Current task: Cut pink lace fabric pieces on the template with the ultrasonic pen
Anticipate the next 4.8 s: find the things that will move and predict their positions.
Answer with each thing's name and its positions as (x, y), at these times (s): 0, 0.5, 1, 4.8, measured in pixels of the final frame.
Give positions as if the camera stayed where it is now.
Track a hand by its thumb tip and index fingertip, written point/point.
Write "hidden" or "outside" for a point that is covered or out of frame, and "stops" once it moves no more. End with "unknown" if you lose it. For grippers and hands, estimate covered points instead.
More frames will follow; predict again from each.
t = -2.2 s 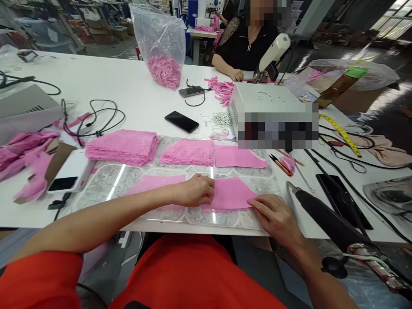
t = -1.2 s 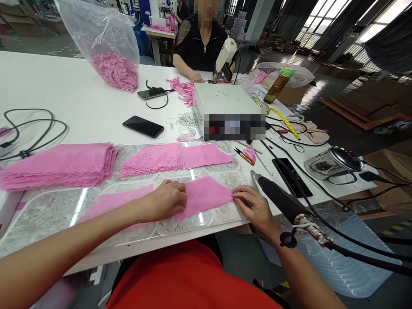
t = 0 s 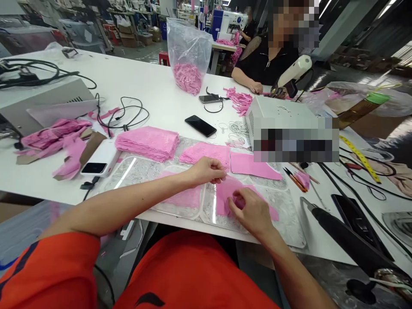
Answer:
sheer pink fabric piece: (227, 192) (196, 187) (199, 190) (143, 189)
left hand: (226, 175)/(222, 176) (159, 181)/(160, 184) (149, 189)/(154, 193) unknown
right hand: (231, 197)/(235, 198) (205, 185)/(204, 188) (202, 179)/(201, 182) unknown

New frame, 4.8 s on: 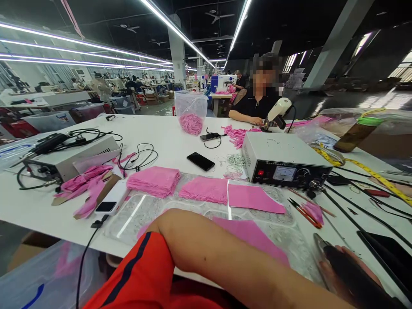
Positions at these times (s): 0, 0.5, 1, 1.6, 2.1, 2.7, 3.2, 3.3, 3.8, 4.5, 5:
black ultrasonic cutting pen: (364, 283) (364, 283) (399, 299) outside outside outside outside outside outside outside (374, 256)

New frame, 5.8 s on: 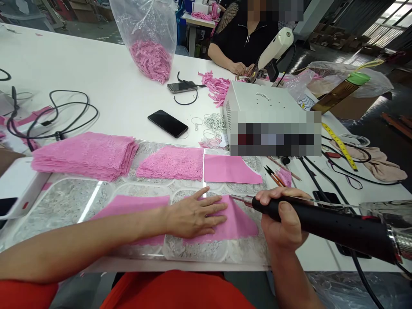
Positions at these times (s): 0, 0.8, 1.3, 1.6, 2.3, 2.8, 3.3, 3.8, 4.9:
black ultrasonic cutting pen: (325, 223) (327, 227) (268, 217) (246, 211) (263, 219) (252, 225) (248, 223) (254, 241) (307, 220)
left hand: (216, 231)/(225, 219) (198, 235)/(207, 221) (180, 250)/(190, 230) (182, 254)/(190, 232) (177, 263)/(188, 243) (176, 267)/(187, 247) (176, 265)/(186, 247) (176, 267)/(187, 253) (182, 225)/(191, 213)
right hand: (280, 203)/(285, 198) (284, 208)/(289, 203) (234, 202)/(238, 196) (215, 198)/(220, 192) (228, 206)/(231, 189) (219, 213)/(221, 206) (216, 214)/(220, 209) (219, 235)/(221, 226) (272, 201)/(277, 198)

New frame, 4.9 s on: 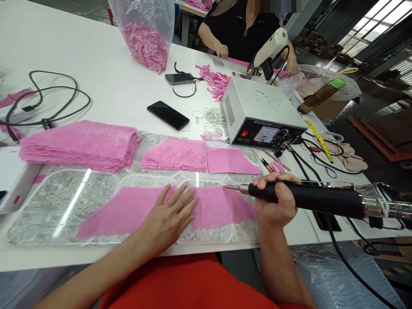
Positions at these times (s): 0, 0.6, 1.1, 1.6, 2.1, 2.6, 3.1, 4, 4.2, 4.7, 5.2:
black ultrasonic cutting pen: (308, 197) (329, 206) (331, 206) (327, 206) (346, 216) (340, 215) (312, 198) (296, 195) (286, 192) (274, 191) (269, 197)
left hand: (191, 212)/(198, 201) (191, 212)/(199, 201) (191, 212)/(199, 201) (190, 212)/(200, 201) (191, 211)/(200, 201) (194, 213)/(201, 201) (193, 216)/(198, 203) (194, 217)/(197, 205) (193, 218)/(196, 205) (193, 218)/(196, 205) (188, 243)/(194, 228)
right hand: (277, 184)/(281, 182) (295, 192)/(297, 189) (297, 193)/(299, 190) (294, 193)/(296, 190) (307, 200)/(309, 197) (303, 200)/(306, 199) (279, 187)/(283, 184) (262, 185)/(265, 183) (253, 185)/(257, 181) (242, 184)/(246, 181) (237, 192)/(240, 186)

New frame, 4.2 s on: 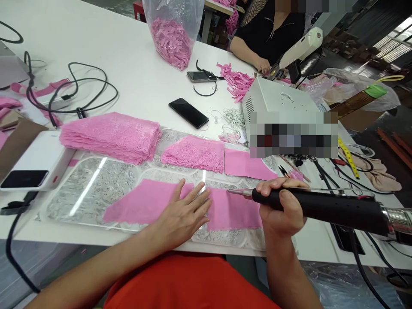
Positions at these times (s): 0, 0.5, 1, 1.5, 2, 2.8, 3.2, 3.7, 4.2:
black ultrasonic cutting pen: (320, 205) (308, 202) (303, 208) (295, 207) (302, 214) (296, 216) (266, 202) (267, 199) (259, 198)
left hand: (209, 217)/(212, 204) (209, 217)/(211, 204) (204, 240)/(210, 226) (206, 248)/(211, 232) (206, 252)/(213, 234) (170, 216)/(182, 207) (172, 215)/(182, 202) stops
right hand: (281, 192)/(285, 189) (269, 190)/(274, 187) (265, 198)/(267, 192) (258, 198)/(261, 193) (265, 209)/(266, 200) (261, 204)/(262, 195) (232, 186)/(237, 180) (236, 185)/(241, 179) (227, 185)/(233, 180)

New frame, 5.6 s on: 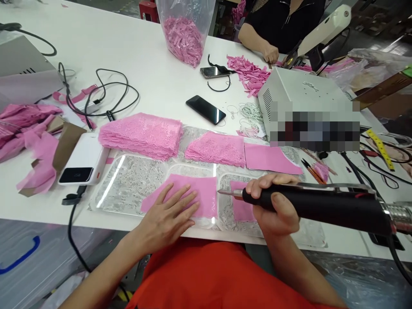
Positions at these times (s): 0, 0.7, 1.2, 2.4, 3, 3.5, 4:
black ultrasonic cutting pen: (317, 204) (322, 213) (325, 225) (301, 200) (308, 207) (304, 211) (306, 204)
left hand: (192, 218)/(201, 206) (200, 227)/(209, 213) (202, 230)/(209, 213) (203, 231)/(207, 213) (203, 230)/(208, 213) (203, 230)/(207, 213) (186, 222)/(193, 204)
right hand: (274, 194)/(277, 184) (279, 207)/(279, 197) (278, 219)/(278, 207) (264, 190)/(268, 185) (271, 200)/(274, 193) (267, 206)/(271, 199) (264, 193)/(268, 185)

